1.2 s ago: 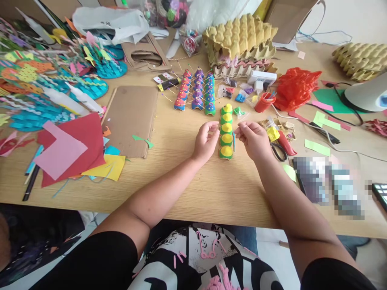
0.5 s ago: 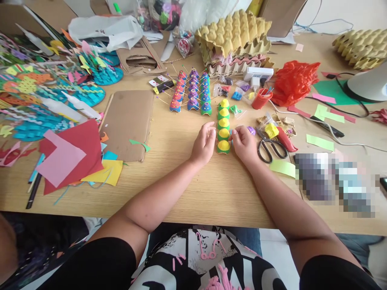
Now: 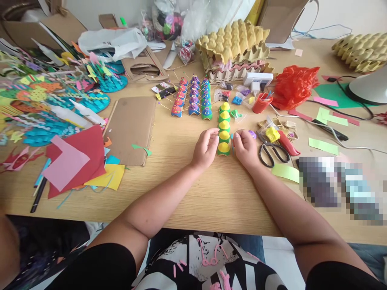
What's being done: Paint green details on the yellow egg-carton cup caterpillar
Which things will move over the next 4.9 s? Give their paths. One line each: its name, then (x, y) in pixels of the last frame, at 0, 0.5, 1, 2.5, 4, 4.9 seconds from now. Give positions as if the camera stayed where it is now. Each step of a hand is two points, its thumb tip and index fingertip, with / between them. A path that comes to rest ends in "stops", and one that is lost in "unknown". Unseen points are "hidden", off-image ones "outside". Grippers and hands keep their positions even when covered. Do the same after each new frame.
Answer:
small blue clay strip: (233, 138) (231, 141) (229, 143) stops
left hand: (218, 136)/(218, 131) (219, 141)/(221, 133) (229, 145)/(228, 140) (228, 146)/(228, 137) (226, 145)/(226, 143) (227, 145)/(226, 144)
right hand: (232, 132)/(234, 140) (230, 134)/(232, 139) (230, 139)/(232, 151) (230, 141)/(230, 148) stops

